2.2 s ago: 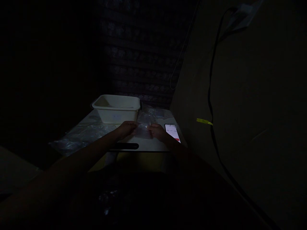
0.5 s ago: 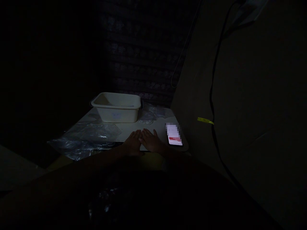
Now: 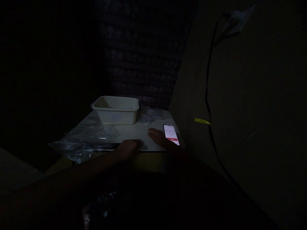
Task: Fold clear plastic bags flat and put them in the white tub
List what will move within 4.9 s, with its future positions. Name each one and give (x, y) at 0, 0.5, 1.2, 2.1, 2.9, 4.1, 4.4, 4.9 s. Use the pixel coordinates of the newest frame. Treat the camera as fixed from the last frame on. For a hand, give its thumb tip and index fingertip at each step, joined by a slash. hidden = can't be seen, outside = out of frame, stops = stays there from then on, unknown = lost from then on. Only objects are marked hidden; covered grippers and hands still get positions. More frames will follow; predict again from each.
clear plastic bag: (142, 141) (138, 136) (142, 116) (128, 113) hidden hidden hidden hidden
left hand: (139, 149)/(143, 146) (138, 140)/(136, 142) (119, 120)/(119, 120) (119, 121)/(119, 120) (120, 117)/(125, 110) (128, 125)/(132, 121) (128, 127)/(132, 124) (128, 123)/(131, 119)
right hand: (148, 134)/(146, 132) (140, 138)/(141, 139) (146, 115)/(147, 117) (146, 111)/(145, 107) (152, 115)/(150, 117) (154, 111)/(152, 112) (148, 120)/(151, 120) (157, 105)/(156, 107)

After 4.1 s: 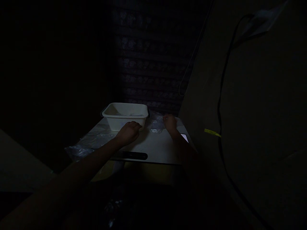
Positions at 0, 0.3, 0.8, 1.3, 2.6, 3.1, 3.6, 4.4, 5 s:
clear plastic bag: (157, 123) (155, 125) (162, 127) (158, 123) (153, 146) (155, 142) (150, 145) (150, 147) (151, 148)
left hand: (138, 132)/(142, 129) (138, 135)/(142, 131) (138, 131)/(142, 126) (150, 125)/(150, 126) (150, 155)/(153, 151) (151, 157)/(148, 143) (150, 157)/(144, 143) (147, 146)/(145, 142) (150, 148)/(145, 139)
right hand: (164, 118)/(163, 118) (158, 127)/(161, 127) (169, 112)/(167, 114) (171, 105)/(166, 109) (161, 145)/(157, 142) (170, 137)/(167, 137) unknown

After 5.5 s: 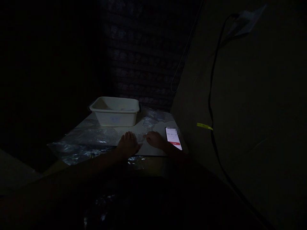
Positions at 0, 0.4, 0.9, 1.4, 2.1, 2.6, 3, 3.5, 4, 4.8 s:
left hand: (142, 145)/(134, 135) (143, 150)/(137, 140) (147, 153)/(146, 142) (151, 157)/(152, 146) (152, 168)/(154, 148) (156, 167)/(153, 165) (156, 166)/(152, 166) (150, 164)/(148, 169) (148, 174)/(147, 178) (127, 134)/(125, 132)
right hand: (147, 139)/(142, 137) (142, 137)/(139, 135) (156, 129)/(153, 127) (160, 135)/(155, 133) (163, 134)/(160, 134) (161, 138)/(162, 138) (159, 134)/(157, 132) (155, 138)/(151, 135) (152, 141)/(149, 139) (152, 139)/(148, 137)

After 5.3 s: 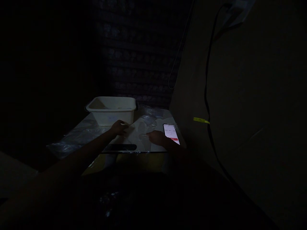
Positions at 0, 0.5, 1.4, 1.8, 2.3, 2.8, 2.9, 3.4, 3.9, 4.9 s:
left hand: (128, 126)/(126, 124) (127, 137)/(127, 125) (126, 135)/(132, 130) (123, 154)/(134, 141) (130, 153)/(137, 148) (132, 147)/(136, 146) (132, 150)/(136, 145) (128, 145)/(129, 147) (128, 141)/(126, 145) (129, 141)/(127, 145)
right hand: (150, 137)/(146, 137) (150, 138)/(145, 136) (150, 138)/(145, 135) (152, 141)/(148, 136) (149, 155)/(145, 142) (149, 149)/(145, 144) (149, 146)/(146, 145) (151, 143)/(148, 143) (151, 138)/(149, 140) (150, 135)/(149, 137)

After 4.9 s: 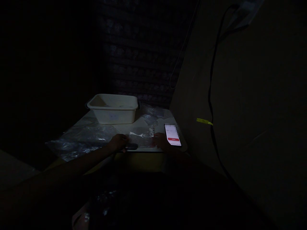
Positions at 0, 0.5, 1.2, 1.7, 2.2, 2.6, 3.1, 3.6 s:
right hand: (151, 135)/(150, 137) (151, 137)/(153, 132) (152, 140)/(153, 132) (157, 138)/(157, 137) (158, 139)/(156, 137) (159, 138)/(155, 134) (156, 135)/(153, 130) (152, 134)/(149, 126)

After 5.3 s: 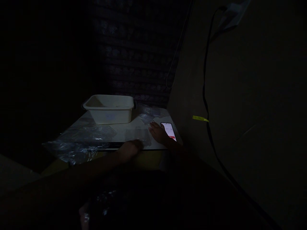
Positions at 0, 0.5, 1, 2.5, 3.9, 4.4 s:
clear plastic bag: (139, 137) (144, 125) (138, 129) (142, 137) (142, 138) (140, 136)
right hand: (150, 129)/(149, 124) (158, 118)/(145, 124) (145, 130)/(142, 130) (152, 130)/(147, 125) (148, 134)/(148, 133) (144, 131)/(144, 131)

